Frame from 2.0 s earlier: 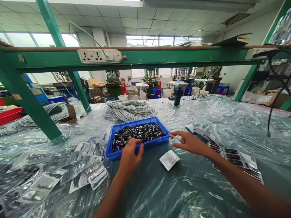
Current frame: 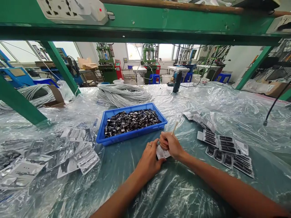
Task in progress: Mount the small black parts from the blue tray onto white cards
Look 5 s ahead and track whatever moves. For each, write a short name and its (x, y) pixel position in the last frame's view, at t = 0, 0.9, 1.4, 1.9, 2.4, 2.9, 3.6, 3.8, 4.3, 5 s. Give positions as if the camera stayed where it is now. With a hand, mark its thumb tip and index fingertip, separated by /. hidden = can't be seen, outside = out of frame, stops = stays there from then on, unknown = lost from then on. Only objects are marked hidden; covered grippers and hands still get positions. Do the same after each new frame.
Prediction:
thin wooden stick: (175, 129) (173, 134) (181, 124) (159, 152) stops
white blister card: (163, 152) (163, 154) (167, 153) (145, 132) (122, 127) (117, 128) (114, 128) stops
left hand: (164, 159)/(162, 142) (168, 161)/(159, 152) (167, 163)/(158, 148) (139, 133)/(138, 132) (112, 129)/(113, 131) (107, 126)/(108, 128) (111, 125)/(111, 127) (111, 125)/(112, 127) (115, 126)/(112, 125) (114, 127)/(110, 125)
right hand: (160, 133)/(168, 144) (160, 131)/(166, 145) (168, 130)/(176, 139) (150, 140)/(146, 133) (113, 130)/(116, 126) (124, 125)/(123, 127) (122, 130)/(114, 127) (124, 131)/(113, 129) (119, 131)/(114, 127) (123, 128)/(121, 130)

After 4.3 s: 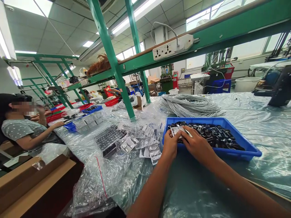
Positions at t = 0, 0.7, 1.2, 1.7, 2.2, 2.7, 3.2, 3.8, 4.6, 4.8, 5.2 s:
thin wooden stick: (266, 190) (266, 190) (266, 190) (266, 190) (262, 184) (259, 180) outside outside (269, 158) (279, 165) (276, 167)
white blister card: hidden hidden hidden hidden hidden outside outside (227, 186) (235, 191) (236, 188) (241, 192)
left hand: (182, 131)/(178, 129) (179, 131)/(175, 129) (180, 129)/(178, 127) (181, 134)/(176, 130) (154, 125)/(148, 119) (159, 122)/(156, 114) (169, 125)/(166, 119) (217, 161)/(209, 151) (246, 206)/(233, 185) (246, 204)/(234, 180) (247, 205)/(235, 187)
right hand: (183, 137)/(179, 131) (186, 135)/(184, 137) (182, 134)/(177, 126) (181, 136)/(178, 128) (195, 126)/(190, 117) (282, 188)/(266, 187) outside (261, 157)/(257, 159) (236, 160)/(253, 182) (243, 165)/(267, 190) (249, 155)/(265, 182)

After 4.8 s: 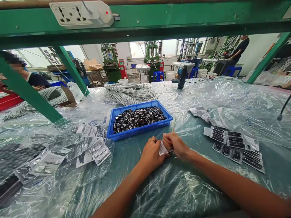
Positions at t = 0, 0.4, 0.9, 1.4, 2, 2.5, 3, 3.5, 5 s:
thin wooden stick: (174, 125) (173, 127) (172, 129) (182, 124) (176, 129) (174, 134) (185, 139) stops
white blister card: (163, 148) (165, 149) (163, 151) (167, 150) (163, 148) (157, 129) (131, 121) (130, 122) (116, 122)
left hand: (168, 155)/(163, 144) (168, 155)/(163, 148) (170, 156)/(167, 152) (169, 159)/(162, 149) (169, 155)/(164, 150) (155, 136)/(151, 125) (132, 124)/(132, 120) (130, 124)/(127, 120) (119, 121)/(116, 122)
right hand: (163, 132)/(173, 141) (164, 124)/(172, 137) (160, 134)/(169, 145) (167, 126)/(174, 139) (161, 134)/(169, 146) (178, 130)/(179, 132) (132, 128)/(130, 121) (132, 126)/(130, 127) (139, 118)/(134, 116)

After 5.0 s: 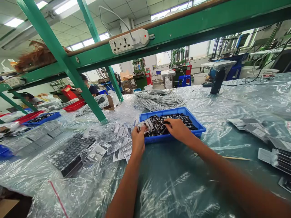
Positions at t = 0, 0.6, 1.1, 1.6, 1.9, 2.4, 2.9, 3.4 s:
thin wooden stick: (231, 157) (231, 157) (231, 157) (235, 134) (236, 125) (208, 149) (214, 136) (198, 139)
white blister card: hidden hidden hidden (240, 124) (242, 124) (190, 166) (191, 163) (189, 164)
left hand: (148, 125)/(145, 125) (155, 127)/(152, 124) (146, 125)/(142, 122) (129, 123)/(123, 117) (143, 124)/(141, 119) (173, 144)/(170, 139) (191, 172)/(187, 163) (191, 175)/(188, 163)
right hand: (166, 124)/(162, 122) (156, 132)/(150, 123) (162, 123)/(158, 118) unknown

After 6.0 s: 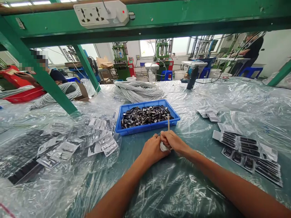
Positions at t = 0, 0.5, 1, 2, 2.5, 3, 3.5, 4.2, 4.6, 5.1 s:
thin wooden stick: (169, 125) (179, 119) (175, 124) (196, 146) stops
white blister card: (165, 146) (166, 145) (163, 145) (141, 120) (131, 118) (132, 118) (128, 120) (125, 120) (124, 120) hidden
left hand: (169, 152)/(164, 144) (168, 153)/(162, 144) (168, 152)/(164, 144) (141, 120)/(144, 119) (128, 118)/(128, 117) (127, 117)/(129, 117) (131, 119)/(132, 118) (128, 117)/(128, 115) (131, 120)/(127, 117) (102, 116)/(89, 112)
right hand: (160, 131)/(167, 140) (165, 125)/(160, 125) (162, 130)/(161, 135) (142, 126)/(138, 118) (136, 121)/(133, 119) (135, 123)/(131, 115) (132, 124)/(131, 119) (132, 121)/(128, 114) (132, 124)/(129, 115) (145, 109)/(140, 104)

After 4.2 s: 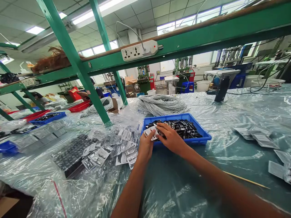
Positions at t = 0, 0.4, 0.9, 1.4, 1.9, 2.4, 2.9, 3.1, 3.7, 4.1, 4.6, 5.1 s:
thin wooden stick: (241, 178) (241, 178) (241, 178) (230, 162) (220, 147) (211, 135) (225, 138) (218, 140) (232, 142) (215, 143) (218, 145) (222, 148)
white blister card: hidden hidden (266, 138) (266, 138) (221, 152) (202, 172) (201, 172) (201, 172) (202, 171) (200, 173) (204, 171) (202, 173)
left hand: (155, 130)/(154, 128) (157, 134)/(152, 130) (131, 126)/(122, 122) (146, 127)/(142, 122) (172, 143)/(171, 138) (201, 179)/(193, 167) (203, 185)/(194, 169) (203, 184)/(193, 168) (202, 185)/(191, 167) (203, 184)/(195, 170) (205, 188)/(194, 165) (206, 186)/(196, 170)
right hand: (158, 134)/(154, 127) (157, 137)/(155, 128) (171, 123)/(166, 117) (246, 159)/(246, 161) (229, 157)/(220, 141) (197, 137)/(204, 152) (201, 141)/(210, 156) (199, 143)/(207, 157) (205, 142)/(214, 157) (196, 145)/(204, 159) (205, 144)/(216, 160) (197, 146)/(204, 162)

